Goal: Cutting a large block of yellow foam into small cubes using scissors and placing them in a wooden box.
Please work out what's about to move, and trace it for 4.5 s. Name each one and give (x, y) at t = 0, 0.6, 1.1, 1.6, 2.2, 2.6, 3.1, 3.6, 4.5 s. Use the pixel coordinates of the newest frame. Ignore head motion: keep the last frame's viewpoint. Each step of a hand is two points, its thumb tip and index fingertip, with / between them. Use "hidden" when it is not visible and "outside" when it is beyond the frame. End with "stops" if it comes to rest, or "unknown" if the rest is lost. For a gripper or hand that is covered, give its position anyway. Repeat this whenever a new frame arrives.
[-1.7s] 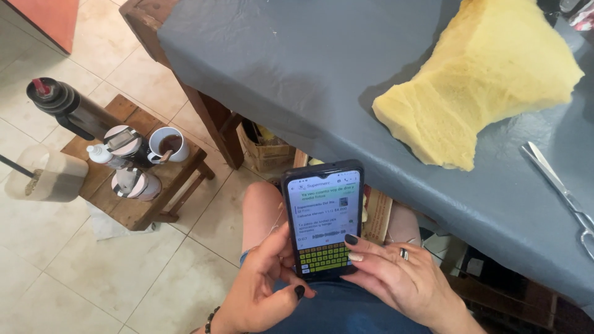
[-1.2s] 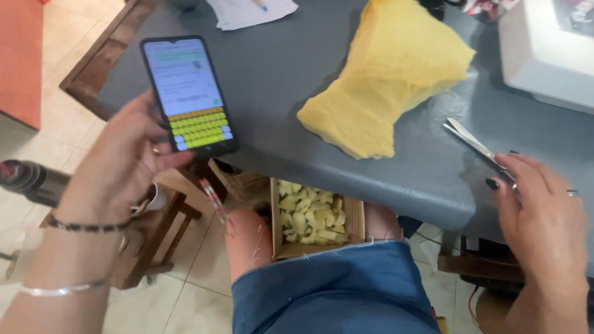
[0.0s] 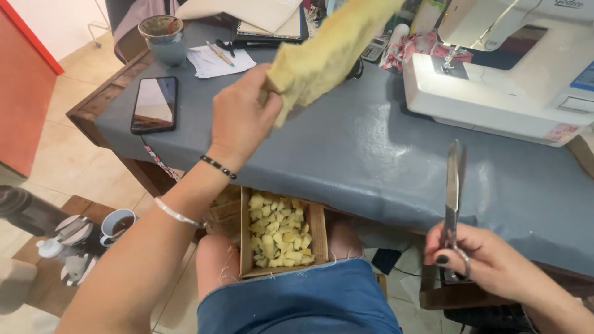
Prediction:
metal scissors: (451, 218) (343, 273) (345, 259) (320, 254) (325, 251) (309, 243) (313, 237) (299, 221) (287, 176)
large yellow foam block: (329, 48) (317, 147) (320, 147) (331, 145) (332, 157) (323, 156) (313, 152) (310, 147) (303, 144)
left hand: (270, 96)/(278, 75) (264, 196)/(282, 185) (320, 196)/(327, 215) (311, 239)/(306, 253) (301, 231)/(297, 240) (291, 212)/(266, 229) (287, 209)/(281, 236) (273, 196)/(260, 218) (254, 170)/(255, 178)
right hand: (437, 254)/(427, 256) (367, 299)/(368, 309) (375, 283)/(386, 297) (337, 280)/(352, 277) (334, 277)/(349, 285) (331, 276)/(353, 279) (320, 252)/(340, 261) (318, 248)/(322, 250) (298, 192)/(322, 210)

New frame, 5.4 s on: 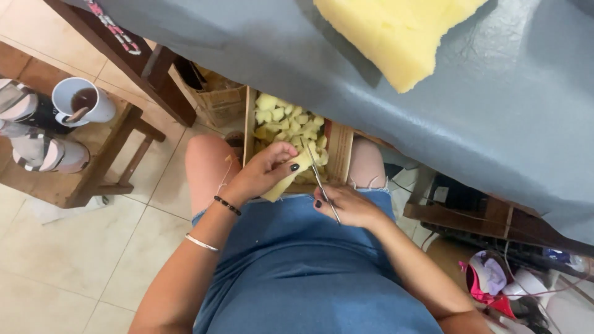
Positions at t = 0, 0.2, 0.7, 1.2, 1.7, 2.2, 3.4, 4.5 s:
metal scissors: (318, 181) (316, 172) (314, 174) (317, 178) (314, 175) (310, 177) (309, 177) (309, 189)
yellow foam strip: (290, 173) (290, 167) (287, 167) (282, 156) (280, 161) (282, 165) (285, 164) (287, 167)
left hand: (295, 166)/(296, 154) (293, 166)/(296, 149) (296, 160)/(300, 147) (282, 157)/(280, 139) (286, 164)/(281, 142) (283, 164)/(286, 146) (289, 164)/(282, 151) (282, 168)/(279, 148)
right hand: (314, 204)/(319, 202) (309, 189)/(319, 200) (306, 191)/(312, 197) (310, 197)/(316, 201) (310, 193)/(319, 205) (302, 195)/(317, 210) (301, 197)/(315, 211) (303, 206)/(318, 216)

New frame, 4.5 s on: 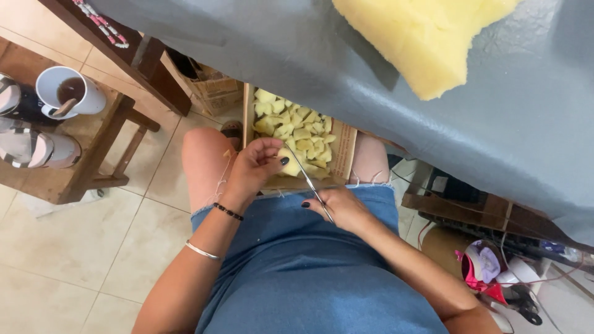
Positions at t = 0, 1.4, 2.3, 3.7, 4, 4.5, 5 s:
metal scissors: (311, 185) (306, 178) (308, 182) (394, 242) (374, 219) (338, 213) (340, 215)
large yellow foam block: (420, 32) (420, 32) (420, 32) (408, 61) (316, 68) (210, 113) (222, 115)
left hand: (283, 163)/(280, 143) (290, 164)/(284, 151) (278, 151)/(278, 144) (362, 202)/(343, 148) (376, 231)/(366, 169) (319, 215)/(300, 168) (307, 211)/(292, 167)
right hand: (304, 202)/(320, 212) (299, 197)/(313, 210) (305, 199)/(318, 214) (384, 259)/(369, 238) (354, 252)/(374, 225) (327, 246)/(346, 218) (332, 251)/(351, 228)

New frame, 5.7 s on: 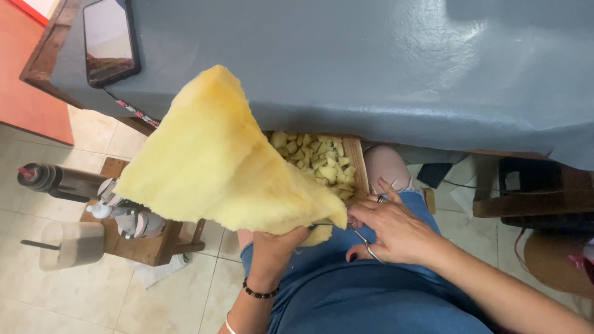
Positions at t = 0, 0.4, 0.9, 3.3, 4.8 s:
metal scissors: (347, 226) (339, 223) (339, 223) (459, 53) hidden
large yellow foam block: (218, 165) (227, 163) (230, 157) hidden hidden
small yellow foam chunk: hidden hidden hidden (374, 184) (303, 179)
left hand: (307, 227)/(297, 205) (312, 221)/(293, 195) (312, 215)/(290, 186) unknown
right hand: (345, 260)/(357, 230) (334, 258)/(351, 231) (332, 256)/(351, 234) (387, 207)/(369, 163) unknown

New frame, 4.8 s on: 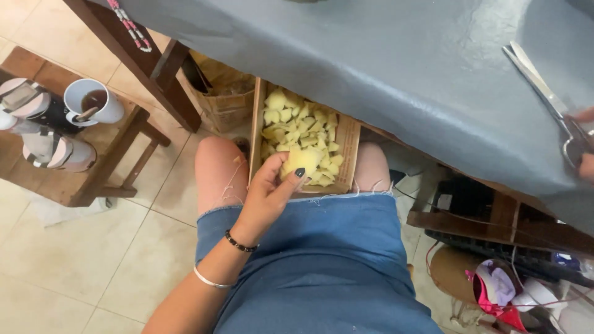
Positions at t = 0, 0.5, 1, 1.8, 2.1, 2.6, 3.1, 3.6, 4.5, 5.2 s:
metal scissors: hidden (406, 211) (314, 187) (319, 181) (323, 196) (325, 188) (321, 186) (318, 187) (339, 191) (404, 218)
small yellow foam chunk: (302, 163) (289, 163) (295, 170) (293, 169) (294, 173) (291, 164) (295, 162) (299, 170) hidden hidden
left hand: (300, 169)/(300, 155) (289, 171)/(292, 160) (300, 172)/(299, 168) (294, 174)/(293, 165) (295, 179)/(292, 162) (295, 170)/(286, 153) (296, 169)/(286, 153) (294, 170)/(275, 155) (307, 160)/(295, 144) (321, 3)/outside

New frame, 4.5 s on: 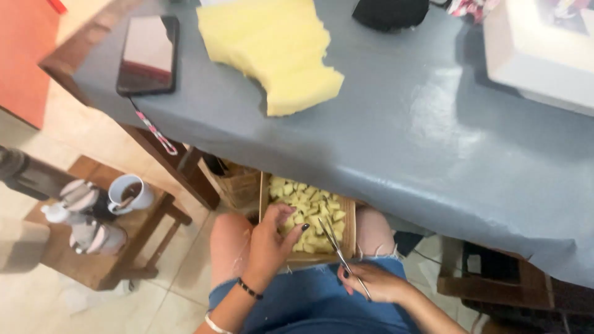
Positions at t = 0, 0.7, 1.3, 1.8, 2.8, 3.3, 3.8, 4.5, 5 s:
metal scissors: (341, 256) (399, 279) (382, 242) (358, 236) (354, 231) (350, 224) (345, 217) (330, 187) (340, 172)
large yellow foam block: (274, 48) (351, 68) (331, 89) (351, 100) (394, 150) (394, 154) (399, 152) (378, 126) (366, 111)
yellow foam strip: hidden hidden hidden hidden hidden hidden hidden (310, 192) (277, 179)
left hand: (303, 228)/(292, 215) (288, 120)/(284, 102) (304, 146)/(261, 130) (306, 188)/(263, 134) (317, 219)/(284, 154) (308, 214)/(290, 162) (312, 217)/(297, 162) (294, 180)/(291, 163) (268, 167)/(253, 135)
right hand: (339, 273)/(348, 289) (398, 304)/(380, 297) (382, 269)/(377, 272) (363, 268)/(368, 266) (343, 256)/(351, 254) (344, 261)/(358, 264) (342, 250)/(350, 251) (325, 218)/(345, 239) (341, 187)/(341, 212)

